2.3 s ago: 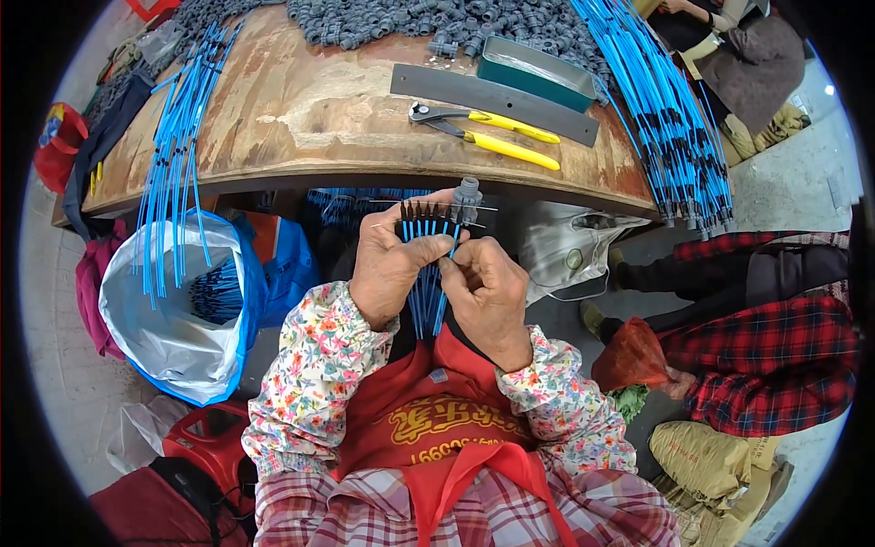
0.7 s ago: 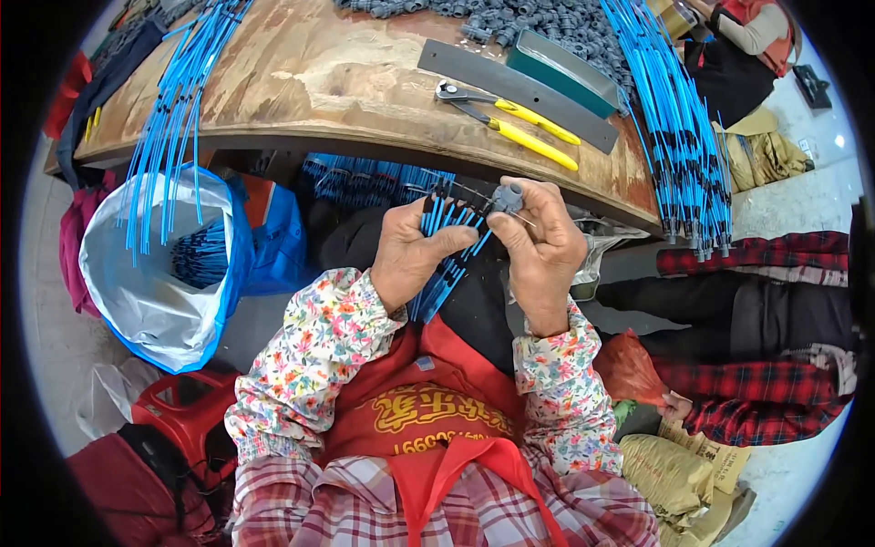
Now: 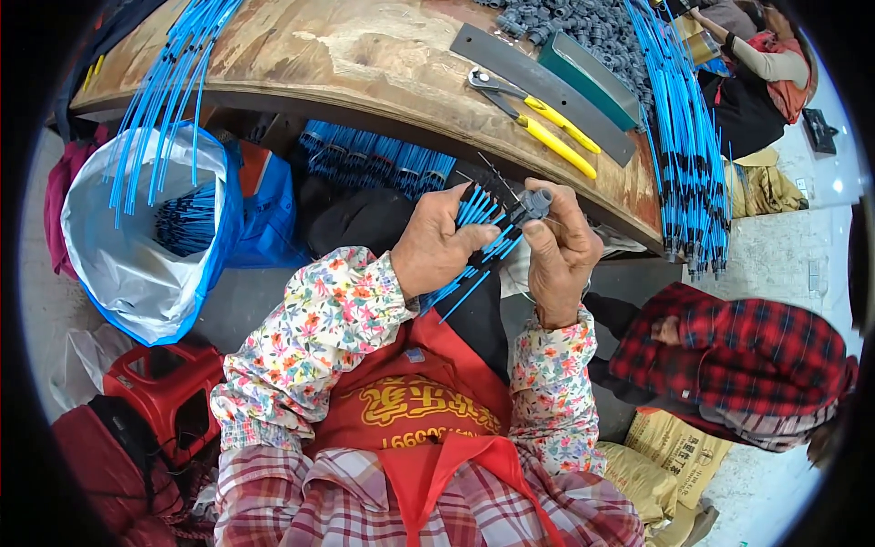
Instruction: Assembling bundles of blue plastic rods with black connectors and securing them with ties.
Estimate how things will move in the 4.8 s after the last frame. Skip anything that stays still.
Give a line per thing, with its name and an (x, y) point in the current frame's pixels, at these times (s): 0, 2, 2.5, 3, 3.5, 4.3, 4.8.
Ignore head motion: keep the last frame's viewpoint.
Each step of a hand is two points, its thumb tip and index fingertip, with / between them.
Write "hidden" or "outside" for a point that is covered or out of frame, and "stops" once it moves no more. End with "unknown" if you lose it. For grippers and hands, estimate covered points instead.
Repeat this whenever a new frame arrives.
blue rod bundle with black connectors and grey hub: (489, 227) (521, 241) (519, 218) (508, 264) (536, 239) (533, 255) (528, 268)
left hand: (491, 230)/(498, 212) (522, 234)/(527, 220) (515, 222)/(522, 211) (502, 257)/(503, 255) (528, 239)/(536, 220) (524, 236)/(539, 240) (530, 248)/(540, 245)
right hand: (524, 222)/(535, 187) (553, 240)/(559, 188) (552, 222)/(557, 178) (529, 276)/(542, 225) (575, 255)/(574, 201) (580, 280)/(568, 216) (563, 303)/(560, 234)

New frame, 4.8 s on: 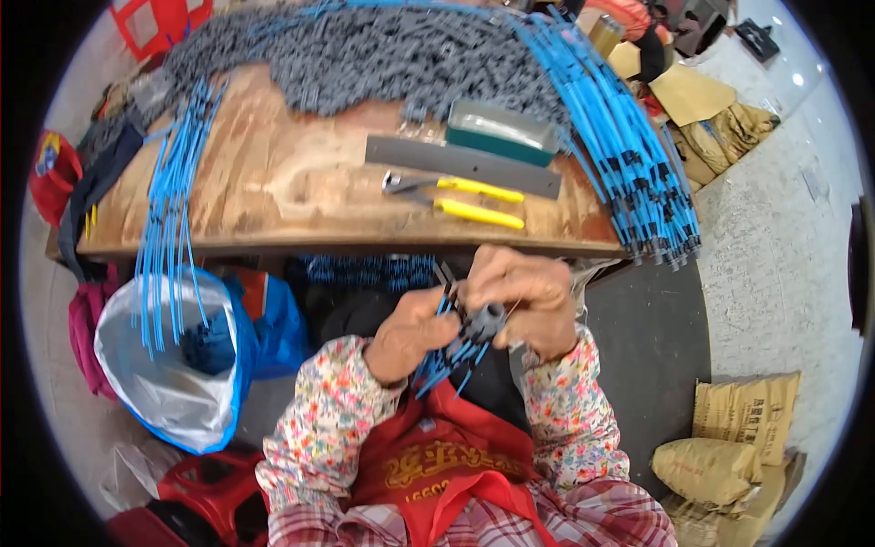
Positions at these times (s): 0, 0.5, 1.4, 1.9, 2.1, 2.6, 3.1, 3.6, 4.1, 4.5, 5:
blue rod bundle with black connectors and grey hub: (462, 336) (437, 354) (478, 306) (468, 320) (466, 318) (460, 306) (467, 315) (489, 319) (475, 332) (465, 367) (475, 379)
left hand: (459, 320)/(483, 308) (414, 349)/(441, 320) (462, 304)/(457, 286) (459, 319)/(470, 301) (456, 315)/(469, 299) (453, 310)/(451, 307) (453, 322)/(451, 312) (477, 314)/(473, 305) (460, 325)/(460, 310) (455, 353)/(454, 353) (455, 359)/(456, 352)
right hand: (493, 358)/(472, 304) (447, 342)/(443, 268) (486, 302)/(493, 263) (482, 320)/(479, 277) (482, 317)/(478, 274) (459, 311)/(462, 266) (469, 314)/(478, 276) (494, 307)/(496, 274) (479, 321)/(486, 291) (468, 363)/(473, 329) (476, 374)/(485, 339)

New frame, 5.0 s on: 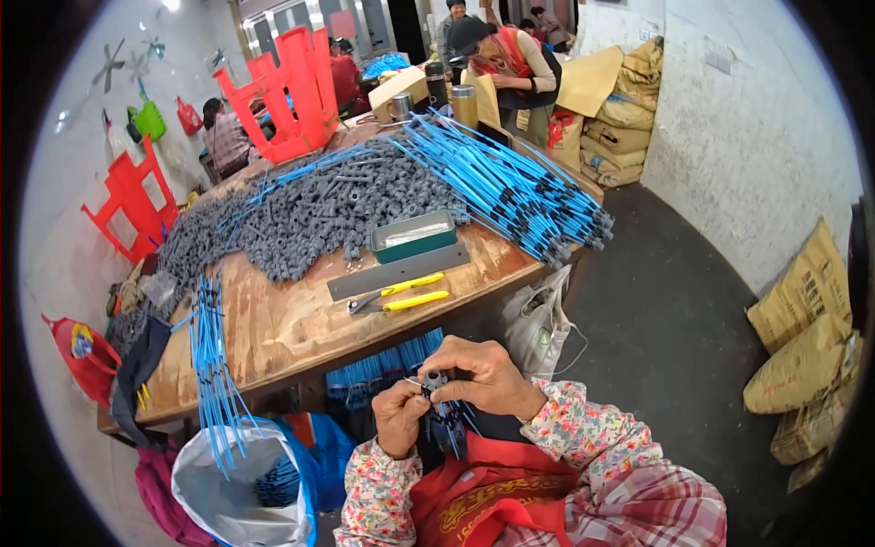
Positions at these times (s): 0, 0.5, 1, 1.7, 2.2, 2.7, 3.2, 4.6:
blue rod bundle with black connectors and grey hub: (442, 406) (464, 386) (469, 386) (465, 391) (468, 385) (466, 387) (333, 341) (333, 413)
left hand: (424, 398)/(430, 396) (448, 394)/(449, 380) (461, 394)/(458, 391) (459, 396)/(458, 394) (465, 395)/(464, 389) (438, 394)/(440, 381) (348, 359)/(347, 349) (313, 403)/(330, 397)
right hand: (433, 399)/(425, 373) (464, 383)/(456, 363) (484, 381)/(467, 347) (484, 389)/(460, 354) (485, 378)/(461, 351) (454, 389)/(442, 364) (342, 352)/(346, 330) (372, 431)/(343, 416)

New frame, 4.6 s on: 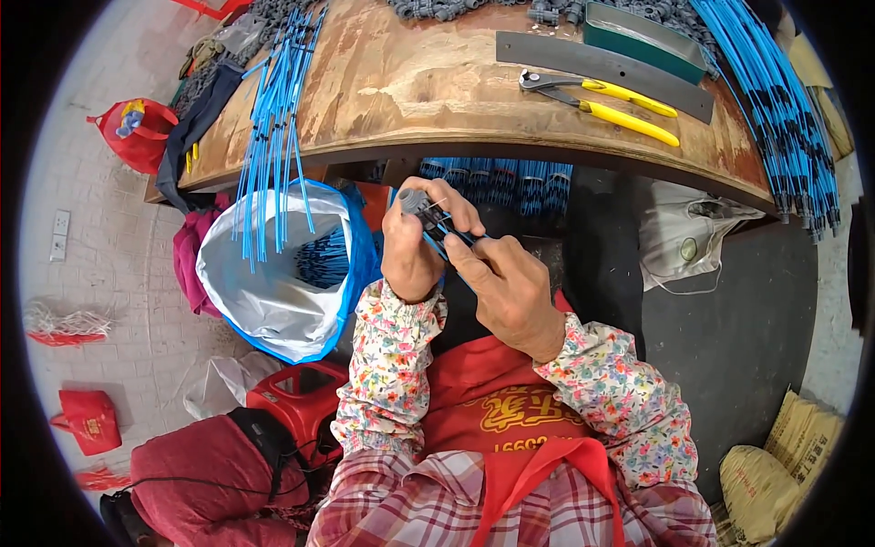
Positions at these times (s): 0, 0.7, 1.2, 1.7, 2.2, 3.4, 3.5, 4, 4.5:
blue rod bundle with black connectors and grey hub: (437, 228) (469, 262) (491, 258) (504, 240) (485, 249) (523, 273) (521, 274) (532, 262) (540, 272)
yellow-handled cutting pliers: (596, 100) (596, 100) (596, 100) (581, 102) (605, 98) (579, 348) (575, 349) (602, 324) (586, 304)
left hand: (412, 209)/(443, 203) (464, 260)/(483, 219) (496, 257)/(504, 222) (503, 215)/(509, 194) (478, 222)/(505, 206) (539, 274)/(565, 257) (535, 274)/(562, 257) (551, 254)/(568, 241) (551, 252)/(570, 245)
right hand: (478, 269)/(452, 239) (489, 269)/(491, 253) (516, 243)/(528, 240) (606, 121)/(617, 104) (624, 121)/(634, 104) (615, 348)/(566, 374) (609, 348)/(562, 374) (650, 328)/(594, 333) (597, 358)/(621, 317)

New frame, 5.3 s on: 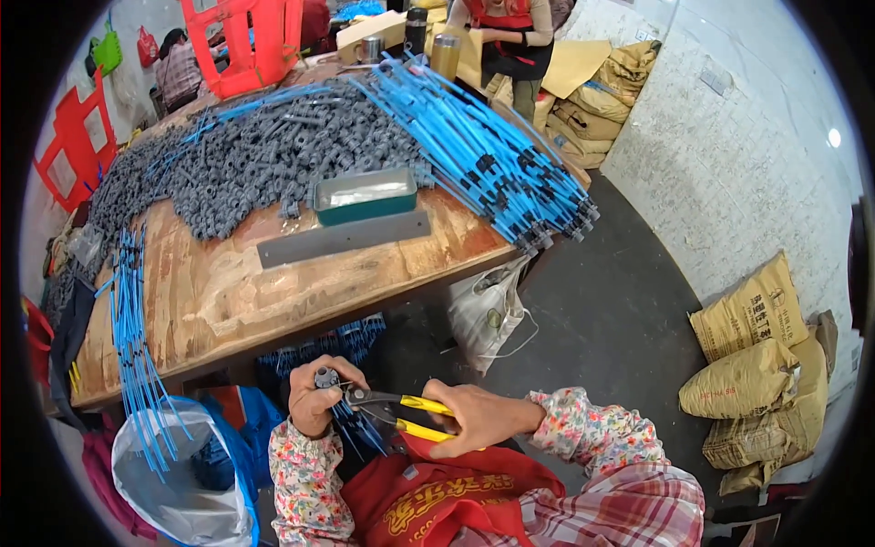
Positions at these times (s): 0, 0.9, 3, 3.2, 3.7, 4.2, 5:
blue rod bundle with black connectors and grey hub: (342, 408) (343, 394) (348, 398) (350, 402) (363, 414) (366, 421) (373, 406)
yellow-handled cutting pliers: (402, 413) (409, 411) (407, 435) (431, 415) (432, 451) (435, 455) (453, 415)
left hand: (337, 387)/(357, 375) (341, 382)/(361, 370) (353, 392)/(370, 379) (359, 400)/(361, 385) (379, 427)/(380, 409) (380, 435)/(381, 422) (397, 432)/(397, 403)
right hand: (432, 439)/(428, 405) (438, 444)/(432, 421) (435, 440)/(438, 455) (445, 435)/(444, 451) (468, 444)/(442, 473) (470, 448)/(449, 476) (459, 441)/(463, 398)

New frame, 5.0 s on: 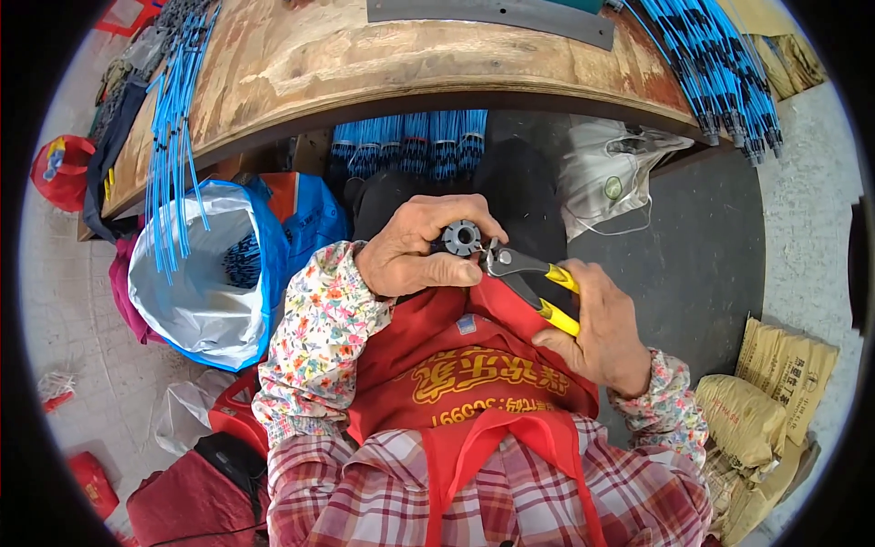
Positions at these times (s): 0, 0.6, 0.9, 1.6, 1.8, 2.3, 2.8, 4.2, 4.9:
blue rod bundle with black connectors and grey hub: (459, 241) (437, 238) (449, 218) (435, 232) (420, 232) (427, 233) (426, 228) (435, 238) (425, 233)
yellow-handled cutting pliers: (547, 289) (527, 304) (536, 263) (522, 261) (507, 271) (532, 283) (516, 295) (521, 308) (529, 272)
left hand: (480, 290)/(491, 247) (451, 286)/(479, 242) (472, 253)/(487, 218) (451, 252)/(468, 221) (440, 250)/(456, 219) (451, 268)/(475, 224) (441, 256)/(464, 228) (453, 278)/(463, 248) (405, 179)/(465, 207)
right hand: (538, 324)/(569, 272) (568, 362)/(546, 333) (530, 330)/(557, 264) (527, 301)/(549, 257) (528, 318)/(539, 268) (543, 334)/(545, 291) (520, 367)/(532, 320) (542, 343)/(541, 346) (544, 308)/(549, 312)

